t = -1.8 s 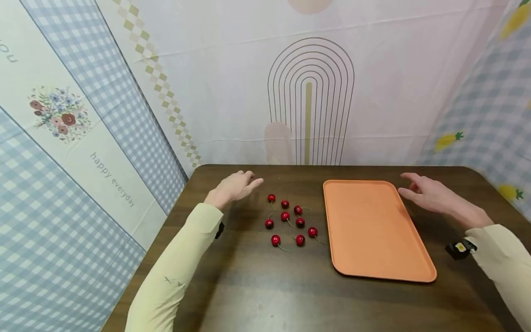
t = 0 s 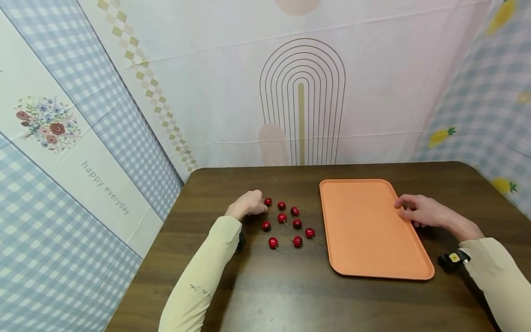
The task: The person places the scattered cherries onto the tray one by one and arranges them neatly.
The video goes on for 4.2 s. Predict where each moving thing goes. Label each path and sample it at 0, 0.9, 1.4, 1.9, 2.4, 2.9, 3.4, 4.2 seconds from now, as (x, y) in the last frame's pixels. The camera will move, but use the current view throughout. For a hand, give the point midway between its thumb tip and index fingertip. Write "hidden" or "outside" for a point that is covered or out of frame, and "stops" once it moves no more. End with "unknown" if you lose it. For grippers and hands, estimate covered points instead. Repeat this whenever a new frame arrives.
red cherry with stem: (268, 202) (297, 188) (323, 181) (350, 182) (372, 193) (374, 201) stops
left hand: (263, 207) (291, 193) (316, 186) (340, 186) (358, 197) (361, 201) (355, 198) (308, 184)

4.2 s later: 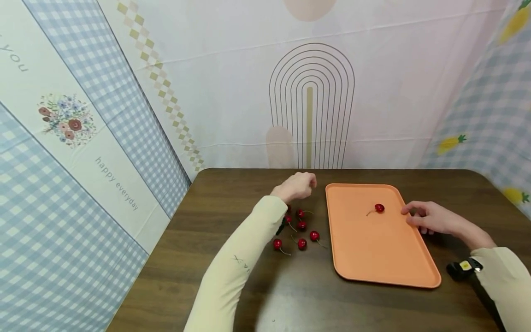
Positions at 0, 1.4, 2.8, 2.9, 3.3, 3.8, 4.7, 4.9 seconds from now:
red cherry with stem: (287, 208) (287, 208) (299, 197) (303, 196) (317, 194) (332, 193) (359, 206) (358, 210)
left hand: (313, 188) (288, 200) (284, 201) (288, 201) (304, 198) (320, 198) (340, 206) (340, 208)

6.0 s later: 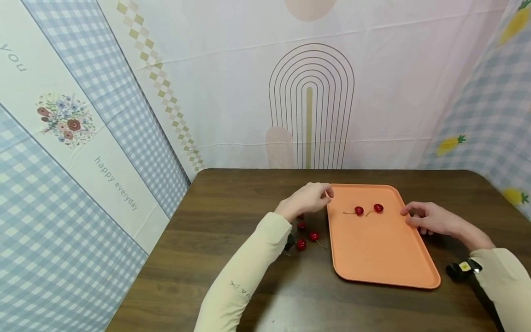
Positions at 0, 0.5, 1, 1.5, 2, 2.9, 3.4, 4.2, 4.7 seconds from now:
red cherry with stem: (271, 228) (271, 228) (271, 228) (271, 228) (271, 228) (275, 228) (277, 227) (293, 209) (312, 201)
left hand: (333, 198) (313, 200) (292, 204) (277, 209) (272, 222) (273, 227) (274, 227) (291, 215) (310, 208)

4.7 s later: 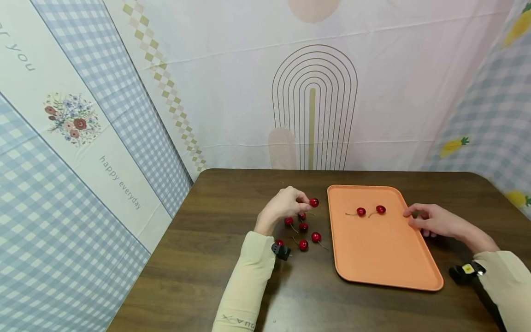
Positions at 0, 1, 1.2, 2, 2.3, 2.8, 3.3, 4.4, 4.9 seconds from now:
red cherry with stem: (314, 202) (342, 200) (345, 204) (340, 212) stops
red cherry with stem: (302, 216) (302, 216) (302, 216) (302, 216) (302, 216) hidden hidden hidden (319, 216)
left hand: (312, 209) (342, 207) (345, 210) (337, 217) (337, 216) (330, 205) (316, 208) (311, 210) (332, 210)

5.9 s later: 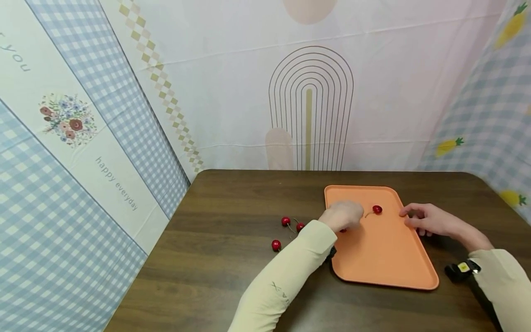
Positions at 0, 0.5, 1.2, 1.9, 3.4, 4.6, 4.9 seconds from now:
red cherry with stem: (301, 227) (301, 227) (301, 227) (301, 227) (306, 218) (324, 211) (335, 210)
left hand: (356, 222) (356, 223) (356, 222) (326, 211) (298, 219) (316, 216) (328, 216)

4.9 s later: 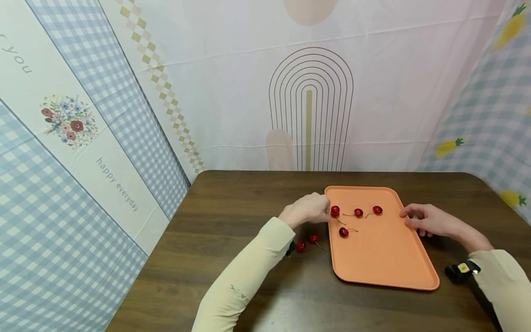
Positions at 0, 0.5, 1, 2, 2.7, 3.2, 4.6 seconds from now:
red cherry with stem: (335, 210) (357, 214) (364, 223) (363, 227) stops
left hand: (328, 216) (346, 218) (355, 224) (353, 226) (356, 227) (354, 223) (332, 207)

